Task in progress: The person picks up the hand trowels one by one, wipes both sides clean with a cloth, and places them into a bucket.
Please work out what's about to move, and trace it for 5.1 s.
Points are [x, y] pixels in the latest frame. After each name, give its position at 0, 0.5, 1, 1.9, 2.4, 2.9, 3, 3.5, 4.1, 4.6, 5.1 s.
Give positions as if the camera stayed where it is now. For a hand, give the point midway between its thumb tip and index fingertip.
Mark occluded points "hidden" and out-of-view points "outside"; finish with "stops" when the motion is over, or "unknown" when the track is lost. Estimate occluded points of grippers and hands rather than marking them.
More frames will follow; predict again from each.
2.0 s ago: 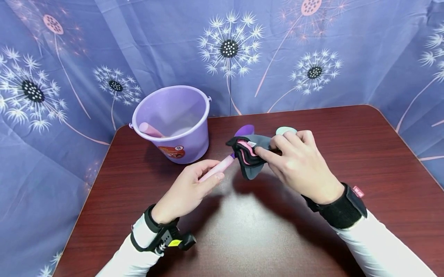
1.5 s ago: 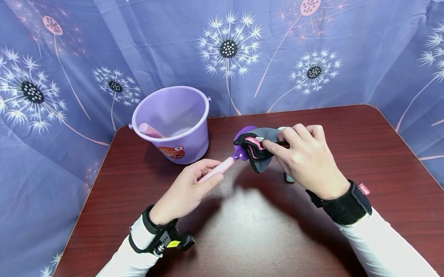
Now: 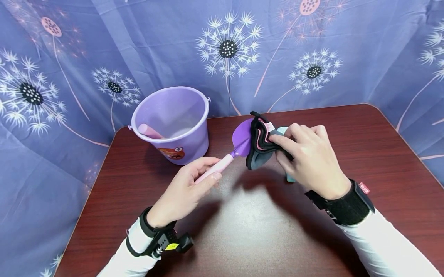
purple trowel with pink handle: [232, 155] [232, 154] [232, 154] [229, 157] [231, 156] [231, 158] [231, 159] [228, 162] [220, 167] [205, 167] [172, 139]
folded gray and pink cloth with black trim: [263, 143] [258, 145] [255, 148] [248, 158] [258, 154] [263, 150] [264, 150] [267, 147] [268, 141] stops
left hand: [225, 171] [225, 170] [226, 171] [225, 170] [222, 170] [220, 172] [220, 172] [217, 176] [207, 179] [192, 178] [163, 149]
right hand: [278, 143] [274, 148] [272, 150] [264, 156] [270, 149] [278, 143] [279, 143] [283, 141] [285, 137] [290, 137] [292, 143]

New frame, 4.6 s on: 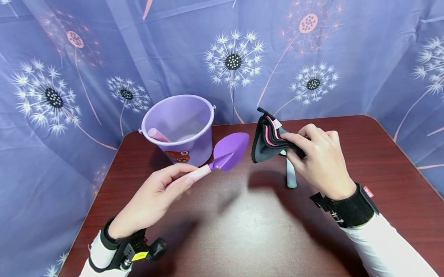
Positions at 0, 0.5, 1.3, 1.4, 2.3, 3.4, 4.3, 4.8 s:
purple trowel with pink handle: [211, 166] [183, 140] [172, 123] [174, 124] hidden hidden hidden hidden
folded gray and pink cloth with black trim: [269, 141] [271, 143] [273, 146] [273, 146] [275, 147] [279, 140] [280, 123] [281, 124]
left hand: [199, 176] [174, 149] [162, 126] [166, 126] [180, 138] [193, 123] [248, 158] [273, 165]
right hand: [290, 142] [292, 147] [295, 151] [296, 151] [298, 152] [300, 148] [299, 130] [300, 130]

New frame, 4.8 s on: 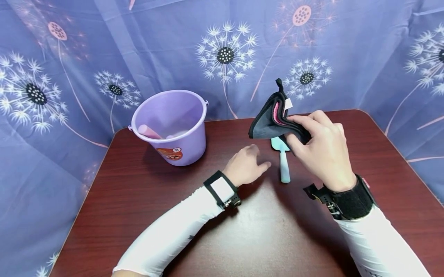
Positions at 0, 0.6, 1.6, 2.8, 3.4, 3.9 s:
folded gray and pink cloth with black trim: [274, 120] [274, 120] [274, 122] [252, 132] [235, 151] [236, 155]
light teal trowel with pale handle: [283, 155] [283, 155] [270, 153] [214, 146] [203, 155] [208, 159]
left hand: [267, 161] [287, 170] [259, 158] [201, 155] [197, 161] [207, 166]
right hand: [293, 126] [294, 127] [294, 128] [275, 134] [253, 145] [249, 148]

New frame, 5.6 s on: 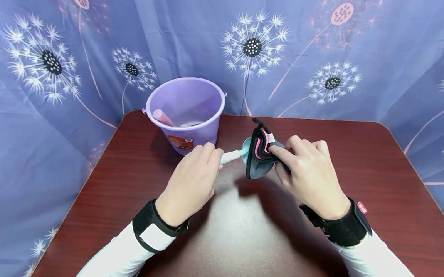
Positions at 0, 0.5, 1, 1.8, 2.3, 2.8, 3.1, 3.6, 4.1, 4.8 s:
folded gray and pink cloth with black trim: [262, 152] [257, 158] [257, 160] [268, 157] [272, 156] [275, 150] [269, 154] [262, 158] [258, 160] [268, 155]
right hand: [279, 154] [272, 157] [271, 161] [286, 150] [290, 149] [292, 151] [285, 158] [278, 161] [271, 164] [285, 152]

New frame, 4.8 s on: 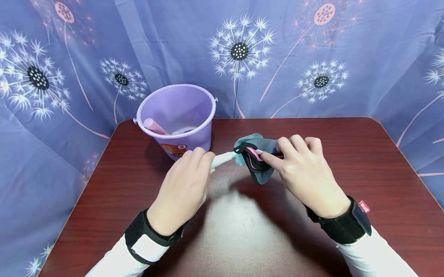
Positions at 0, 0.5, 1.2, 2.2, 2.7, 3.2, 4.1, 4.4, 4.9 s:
folded gray and pink cloth with black trim: [259, 158] [266, 153] [269, 153] [257, 163] [252, 165] [252, 165] [264, 154] stops
light teal trowel with pale handle: [232, 155] [231, 154] [233, 156] [237, 164] [234, 165] [233, 165] [236, 158] stops
left hand: [214, 163] [213, 162] [216, 163] [220, 171] [220, 169] [222, 169] [217, 165] stops
right hand: [275, 154] [282, 149] [284, 150] [272, 160] [267, 163] [266, 161] [280, 149] [281, 148] [278, 153]

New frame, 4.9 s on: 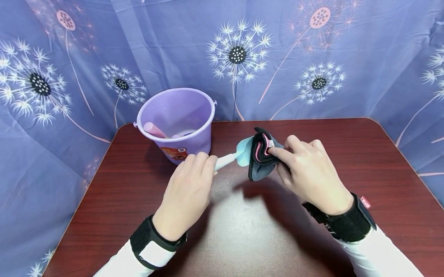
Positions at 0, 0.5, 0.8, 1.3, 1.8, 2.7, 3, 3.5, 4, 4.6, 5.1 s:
folded gray and pink cloth with black trim: [263, 154] [256, 161] [254, 163] [249, 166] [246, 167] [255, 161] [260, 157] [266, 151] [263, 149] [252, 157] [246, 162]
light teal trowel with pale handle: [234, 156] [237, 159] [238, 159] [233, 161] [230, 160] [235, 161] [237, 159] [234, 156] [233, 150] [227, 147] [228, 151]
right hand: [276, 155] [272, 161] [270, 163] [264, 166] [262, 167] [269, 155] [274, 151] [282, 148] [280, 152] [269, 159] [266, 161]

